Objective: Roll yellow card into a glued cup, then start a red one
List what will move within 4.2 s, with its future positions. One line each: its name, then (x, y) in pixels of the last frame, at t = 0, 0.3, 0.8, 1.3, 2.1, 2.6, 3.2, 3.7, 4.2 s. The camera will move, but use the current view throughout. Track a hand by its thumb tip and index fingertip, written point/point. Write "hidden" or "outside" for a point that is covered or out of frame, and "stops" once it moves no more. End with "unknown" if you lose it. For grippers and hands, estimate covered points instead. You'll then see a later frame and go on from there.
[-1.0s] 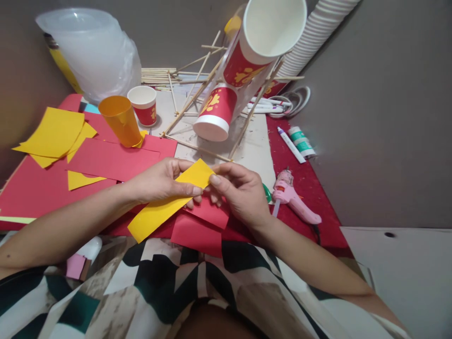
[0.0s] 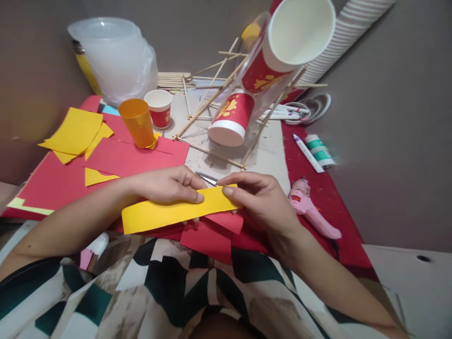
long yellow card strip: (181, 209) (180, 210) (167, 206) (140, 231) (157, 223) (179, 214) (197, 35) (94, 75) (107, 103)
rolled yellow card cup: (138, 123) (138, 123) (138, 123) (138, 123) (138, 123) (138, 123) (139, 127) (155, 160) (154, 167)
left hand: (210, 203)/(216, 212) (212, 202)/(219, 210) (210, 184)/(220, 197) (192, 216)/(194, 241) (175, 189)/(182, 205) (144, 137)/(96, 93) (149, 141)/(133, 108) (157, 193)/(158, 141) (155, 206)/(149, 130)
right hand: (219, 190)/(216, 184) (218, 192)/(215, 189) (224, 190)/(216, 185) (212, 212)/(192, 210) (216, 204)/(206, 201) (218, 203)/(213, 195) (244, 149)/(252, 125) (186, 102)/(167, 88) (179, 130)/(155, 131)

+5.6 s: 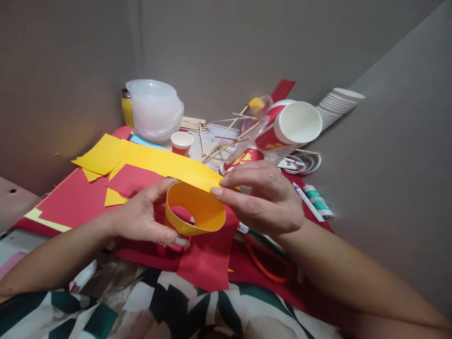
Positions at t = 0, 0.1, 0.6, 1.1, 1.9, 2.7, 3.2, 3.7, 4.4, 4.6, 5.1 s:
long yellow card strip: (169, 165) (170, 165) (216, 126) (242, 185) (181, 229) (139, 178) (132, 187) stops
rolled yellow card cup: (195, 209) (195, 209) (165, 160) (146, 148) (153, 150) stops
red card sheet: (208, 251) (208, 251) (208, 251) (208, 251) (208, 251) (208, 251) (215, 238) (221, 246) (215, 247) (218, 255) (221, 274)
left hand: (187, 244)/(194, 201) (186, 245)/(194, 201) (171, 177)/(166, 145) (156, 161)/(144, 136) (221, 247)/(210, 243) (142, 173)/(146, 176) (175, 262)/(179, 238) (210, 270)/(201, 280) (217, 222)/(221, 221) (222, 231)/(223, 231) (226, 263)/(230, 253)
right hand: (224, 194)/(212, 200) (225, 194)/(212, 200) (276, 157)/(304, 136) (295, 209)/(306, 189) (274, 276)/(268, 248) (260, 313)/(266, 313) (227, 288)/(217, 283) (249, 279)/(256, 292) (244, 266)/(251, 287) (241, 263)/(249, 282) (238, 264)/(247, 284)

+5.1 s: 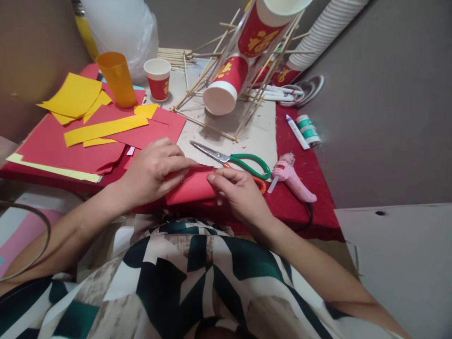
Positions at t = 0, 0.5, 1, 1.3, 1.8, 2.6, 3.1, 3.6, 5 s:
red card sheet: (191, 187) (192, 191) (192, 181) (191, 177) (185, 183) (193, 175) (191, 179) (185, 178) (187, 182)
left hand: (191, 172)/(198, 167) (189, 184)/(197, 178) (173, 177)/(178, 158) (164, 175)/(166, 175) (178, 186)/(175, 188) (188, 187)/(185, 182) (181, 175)/(169, 204) (169, 172)/(167, 187) (169, 175)/(156, 182)
right hand: (206, 176)/(214, 190) (208, 173)/(210, 187) (212, 167)/(214, 177) (219, 165)/(219, 171) (208, 177)/(205, 179) (213, 174)/(215, 172) (226, 168)/(220, 188) (210, 182)/(207, 192) (207, 177)/(211, 193)

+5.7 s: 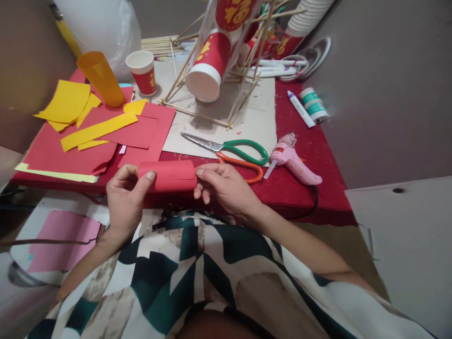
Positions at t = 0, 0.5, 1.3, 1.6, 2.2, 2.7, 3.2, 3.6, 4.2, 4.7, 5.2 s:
left hand: (153, 173)/(144, 182) (158, 174)/(147, 177) (160, 177)/(156, 183) (161, 178)/(162, 182) (161, 179)/(158, 188) (165, 185)/(155, 201) (158, 182)/(155, 202) (161, 181)/(153, 204) (153, 177)/(141, 205) (154, 179)/(148, 200) (152, 177)/(148, 199)
right hand: (194, 172)/(192, 184) (190, 176)/(196, 185) (194, 177)/(202, 179) (191, 181)/(201, 184) (191, 179)/(203, 191) (193, 180)/(208, 189) (192, 181)/(209, 190) (193, 183)/(211, 190) (201, 178)/(196, 189) (192, 185)/(206, 196) (190, 186)/(205, 190)

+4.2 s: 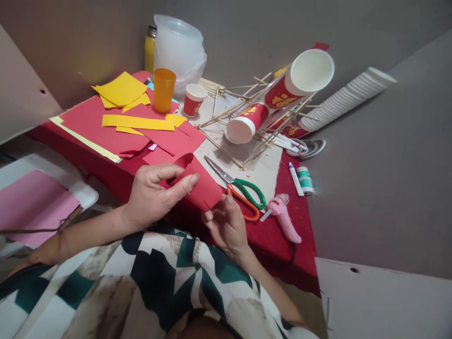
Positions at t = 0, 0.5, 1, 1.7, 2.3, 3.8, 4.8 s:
red card sheet: (199, 183) (201, 184) (202, 181) (211, 172) (234, 178) (259, 196) (220, 174)
left hand: (197, 176)/(176, 194) (196, 178)/(180, 193) (197, 176)/(182, 192) (202, 176)/(203, 165) (232, 213)/(237, 126) (348, 179)/(357, 150) (240, 160)/(239, 155)
right hand: (227, 194)/(213, 203) (218, 197)/(219, 211) (215, 197)/(219, 207) (226, 188)/(226, 196) (222, 198)/(221, 199) (250, 202)/(244, 204) (218, 185)/(221, 191)

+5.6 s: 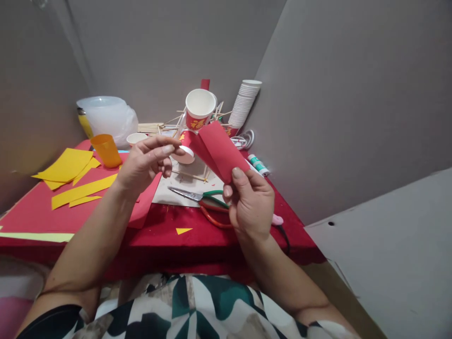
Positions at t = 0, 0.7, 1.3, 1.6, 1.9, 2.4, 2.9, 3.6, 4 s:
red card sheet: (220, 153) (196, 155) (191, 159) (188, 156) (189, 155) (194, 161) (197, 161) (192, 164) (192, 163)
left hand: (176, 148)/(178, 147) (176, 143)/(175, 139) (184, 158)/(175, 163) (181, 152)/(168, 158) (183, 151)/(168, 159) (189, 158)/(180, 162) (184, 158)/(182, 162) (181, 152)/(170, 170) (180, 152)/(177, 162)
right hand: (233, 169)/(235, 182) (205, 169)/(202, 181) (201, 172)/(201, 188) (214, 167)/(201, 177) (210, 170)/(202, 173) (199, 173)/(198, 187) (204, 170)/(208, 193) (201, 176)/(206, 194) (201, 176)/(207, 197)

